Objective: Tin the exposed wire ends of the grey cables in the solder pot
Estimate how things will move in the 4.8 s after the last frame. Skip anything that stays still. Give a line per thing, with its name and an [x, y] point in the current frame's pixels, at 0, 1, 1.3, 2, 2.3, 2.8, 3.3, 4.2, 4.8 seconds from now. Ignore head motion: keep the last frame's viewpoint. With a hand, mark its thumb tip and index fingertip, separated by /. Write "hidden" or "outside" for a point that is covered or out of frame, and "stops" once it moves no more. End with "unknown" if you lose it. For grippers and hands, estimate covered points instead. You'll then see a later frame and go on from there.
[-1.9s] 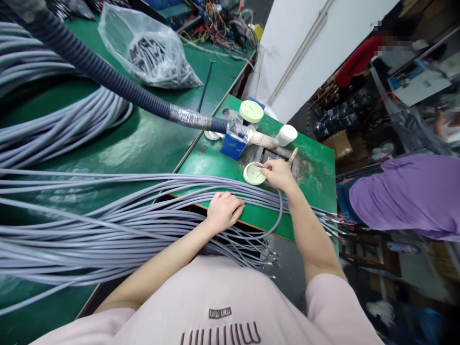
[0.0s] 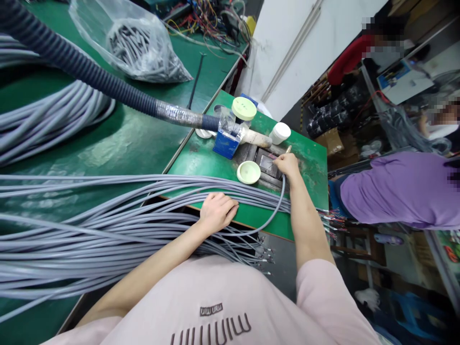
grey cable with stripped wire ends: [276, 212] [270, 247] [260, 226] [265, 223] [267, 242] [262, 242] [262, 245] [261, 244] [254, 239]
left hand: [237, 207]/[237, 205] [258, 212]/[251, 212] [259, 213]/[262, 219] [270, 226]/[268, 227] [273, 237]/[269, 239] [270, 231]/[266, 231] [263, 225]/[259, 227] [260, 224]/[258, 223] [250, 211]/[250, 214]
right hand: [276, 161]/[275, 163] [260, 215]/[257, 217] [258, 228]/[254, 231] [259, 213]/[259, 213] [283, 204]/[277, 213] [262, 213]/[258, 220] [263, 212]/[263, 214] [253, 206]/[255, 209] [262, 221]/[251, 215]

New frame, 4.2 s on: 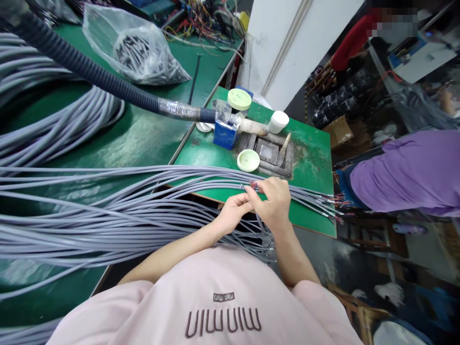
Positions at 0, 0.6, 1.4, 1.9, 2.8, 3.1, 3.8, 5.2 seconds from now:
grey cable with stripped wire ends: [259, 220] [252, 215] [288, 205] [291, 214] [290, 218] [289, 206] [274, 195] [281, 192]
left hand: [258, 203]/[257, 204] [246, 189]/[248, 195] [233, 183]/[234, 184] [233, 175]/[234, 176] [240, 195]/[240, 201] [237, 185]/[235, 190] stops
right hand: [249, 186]/[252, 189] [259, 200]/[247, 194] [273, 156]/[266, 153] [265, 169]/[257, 168] [264, 178]/[254, 176] [274, 157]/[264, 155] [257, 151]/[251, 151] [272, 143]/[266, 143]

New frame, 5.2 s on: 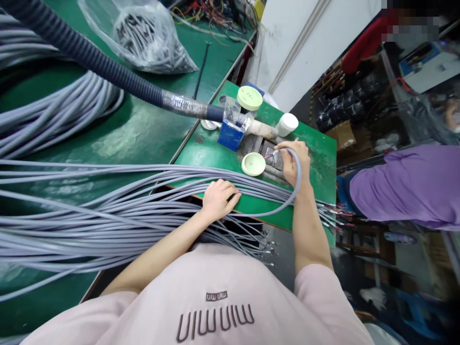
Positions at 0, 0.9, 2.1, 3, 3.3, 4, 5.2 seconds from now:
grey cable with stripped wire ends: [287, 202] [280, 194] [255, 228] [256, 249] [256, 249] [256, 249] [253, 246]
left hand: [240, 194]/[238, 194] [241, 193]/[238, 194] [260, 219]/[258, 236] [260, 220]/[250, 220] [257, 214]/[249, 214] [253, 210]/[247, 212] [247, 205]/[241, 206]
right hand: [282, 150]/[275, 149] [286, 148]/[282, 146] [258, 230]/[254, 239] [254, 228]/[243, 239] [255, 227]/[243, 237] [254, 225]/[245, 235] [250, 222]/[241, 232]

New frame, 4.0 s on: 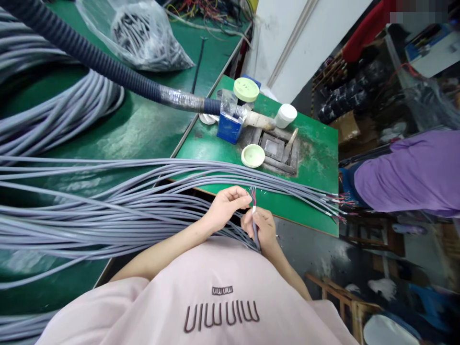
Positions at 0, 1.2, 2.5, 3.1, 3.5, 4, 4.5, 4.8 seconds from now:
grey cable with stripped wire ends: [256, 235] [253, 232] [274, 215] [275, 203] [277, 201] [283, 197] [284, 195] [281, 202]
left hand: [253, 198]/[247, 201] [246, 193]/[241, 194] [245, 186]/[243, 184] stops
right hand: [254, 212]/[245, 223] [250, 210]/[241, 219] [261, 175]/[265, 185] [254, 155]/[255, 161] [259, 152]/[261, 159] [279, 149]/[281, 153] [278, 148]/[281, 153] [274, 155]/[272, 147]

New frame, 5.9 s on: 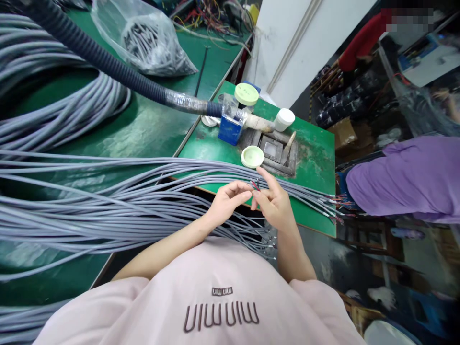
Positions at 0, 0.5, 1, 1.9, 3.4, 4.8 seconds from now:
grey cable with stripped wire ends: [262, 199] [258, 203] [258, 202] [262, 218] [261, 220] [263, 215]
right hand: [254, 192]/[254, 168] [247, 201]/[245, 186] [254, 198]/[251, 204] [257, 196]/[252, 202] [255, 196]/[250, 204] [260, 196]/[254, 206]

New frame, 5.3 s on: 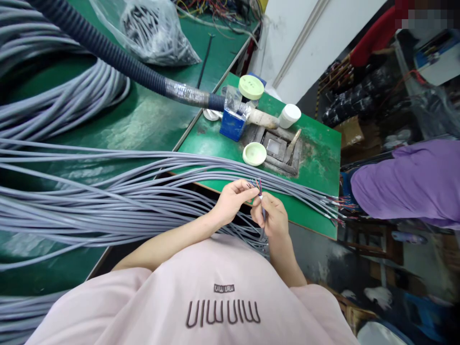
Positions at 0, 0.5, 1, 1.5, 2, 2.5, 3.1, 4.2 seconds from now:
grey cable with stripped wire ends: [264, 217] [264, 217] [262, 221] [262, 222] [294, 227] hidden hidden hidden
grey cable with stripped wire ends: hidden hidden hidden hidden hidden hidden [280, 201] [275, 220]
left hand: [261, 191]/[251, 194] [260, 190]/[252, 194] [259, 189]/[252, 190] [257, 188]/[251, 191] [260, 200]/[253, 203] [261, 194]/[264, 187] [279, 202]/[272, 203] [280, 211]/[276, 212]
right hand: [263, 195]/[255, 205] [263, 196]/[256, 205] [259, 196]/[253, 207] [260, 197]/[252, 207] [296, 212]/[286, 217] unknown

